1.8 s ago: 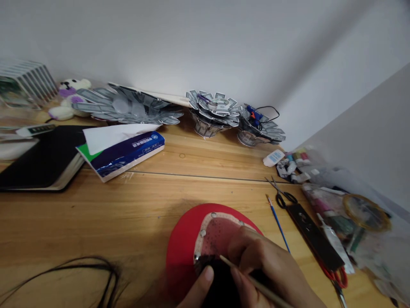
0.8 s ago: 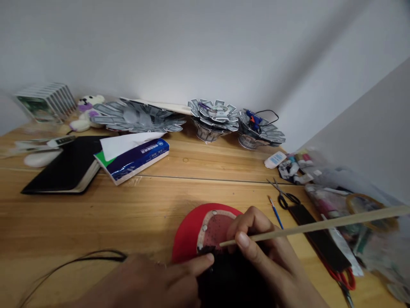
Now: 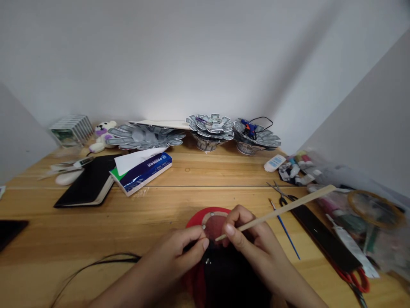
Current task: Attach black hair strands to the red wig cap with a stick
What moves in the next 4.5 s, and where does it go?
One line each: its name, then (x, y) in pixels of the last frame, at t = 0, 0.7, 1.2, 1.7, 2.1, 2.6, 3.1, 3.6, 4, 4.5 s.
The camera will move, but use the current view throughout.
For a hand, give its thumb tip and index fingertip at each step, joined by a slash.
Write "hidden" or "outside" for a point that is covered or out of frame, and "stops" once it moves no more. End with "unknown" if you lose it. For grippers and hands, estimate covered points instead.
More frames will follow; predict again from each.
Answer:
long wooden stick: (275, 213) (276, 212) (276, 211) (276, 211) (276, 210) (267, 206) (287, 219) (270, 209) (278, 217) (268, 206)
bundle of black hair strands: (130, 258) (134, 258) (138, 257) (130, 255) (142, 248) (139, 247) (139, 247) (132, 248) stops
left hand: (209, 241)/(204, 259) (208, 241)/(199, 257) (205, 246)/(201, 261) (189, 259)/(191, 275) (199, 258)/(212, 263) (198, 249)/(208, 262) (198, 250)/(209, 261) (193, 229)/(201, 244) (193, 227)/(199, 243) (196, 233)/(205, 252)
right hand: (224, 224)/(225, 240) (223, 223)/(226, 239) (223, 223)/(226, 239) (220, 226)/(222, 246) (218, 226)/(226, 248) (227, 218)/(229, 244) (227, 227)/(224, 242) (222, 224)/(224, 249) (221, 227)/(219, 248) (222, 225)/(223, 246)

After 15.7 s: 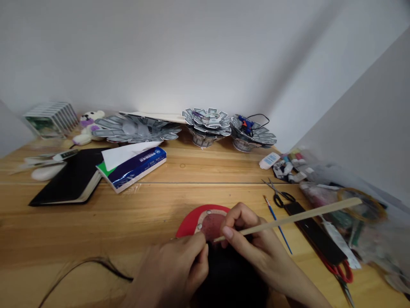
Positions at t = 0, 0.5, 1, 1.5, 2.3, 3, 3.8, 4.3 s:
long wooden stick: (288, 220) (283, 216) (275, 210) (275, 210) (280, 212) (277, 211) (281, 214) (281, 213)
bundle of black hair strands: (119, 273) (115, 271) (116, 270) (119, 271) (115, 263) (98, 266) (89, 276) (103, 268)
left hand: (195, 246)/(197, 261) (184, 275)/(196, 284) (193, 257)/(198, 280) (197, 281)/(200, 285) (187, 250)/(194, 273) (185, 222)/(179, 249) (204, 240)/(197, 260) (203, 239)/(198, 259)
right hand: (222, 225)/(224, 237) (220, 224)/(222, 235) (223, 223)/(225, 239) (227, 223)/(227, 243) (223, 227)/(223, 242) (220, 224)/(226, 244) (221, 225)/(230, 245) (222, 225)/(230, 246)

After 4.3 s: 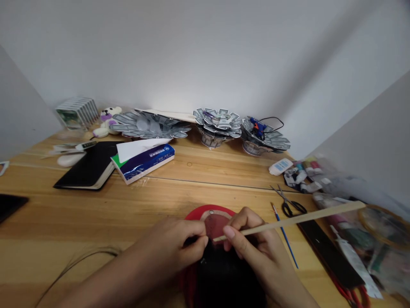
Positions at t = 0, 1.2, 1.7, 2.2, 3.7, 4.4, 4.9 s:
long wooden stick: (288, 222) (272, 210) (294, 226) (299, 260) hidden (294, 236) (289, 228)
bundle of black hair strands: (110, 251) (130, 258) (128, 254) (128, 254) (129, 250) (105, 258) (97, 262)
left hand: (204, 238)/(197, 257) (194, 261)/(207, 271) (198, 252)/(207, 261) (199, 251)/(203, 265) (197, 249)/(212, 253) (189, 221)/(195, 245) (188, 220)/(191, 244)
right hand: (224, 226)/(231, 248) (230, 218)/(228, 235) (231, 229)/(231, 247) (231, 249)/(229, 249) unknown

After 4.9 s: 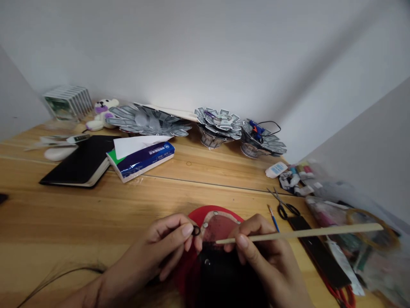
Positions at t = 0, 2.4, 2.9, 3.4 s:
long wooden stick: (299, 234) hidden (203, 293) (299, 277)
bundle of black hair strands: (95, 269) hidden hidden (79, 305)
right hand: (235, 231)/(238, 254) (265, 195)/(248, 196) outside (272, 286)/(255, 250)

